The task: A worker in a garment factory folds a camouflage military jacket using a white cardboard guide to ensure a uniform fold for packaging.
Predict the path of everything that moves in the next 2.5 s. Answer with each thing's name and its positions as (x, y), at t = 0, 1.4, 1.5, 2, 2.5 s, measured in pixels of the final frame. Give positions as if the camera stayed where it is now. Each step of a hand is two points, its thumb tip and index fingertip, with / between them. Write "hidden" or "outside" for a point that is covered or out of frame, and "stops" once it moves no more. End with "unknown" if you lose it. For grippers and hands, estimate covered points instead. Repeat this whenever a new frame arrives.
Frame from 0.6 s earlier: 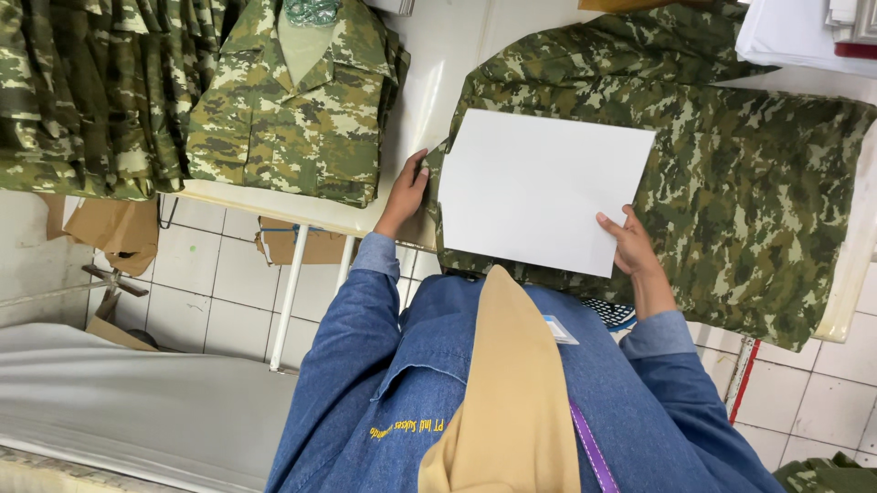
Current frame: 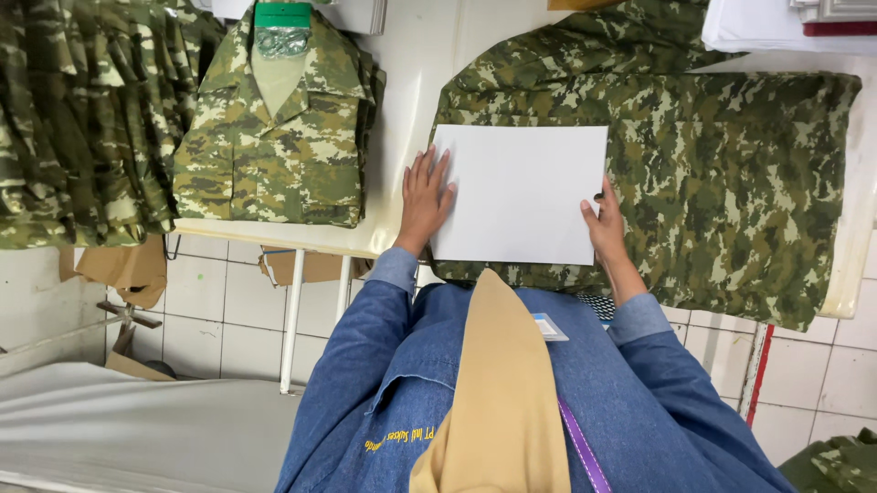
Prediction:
white cardboard folding guide: (518, 194) (535, 220) stops
camouflage military jacket: (647, 178) (673, 182) (688, 181) (667, 203) (652, 188)
left hand: (453, 191)/(446, 161) (474, 192)/(467, 133) (463, 182)/(487, 148) (467, 220)/(469, 170) (484, 227)/(489, 189)
right hand: (587, 207)/(612, 181) (574, 207)/(574, 212) (608, 182)/(592, 182) (824, 192)/(828, 175) (687, 77)/(724, 79)

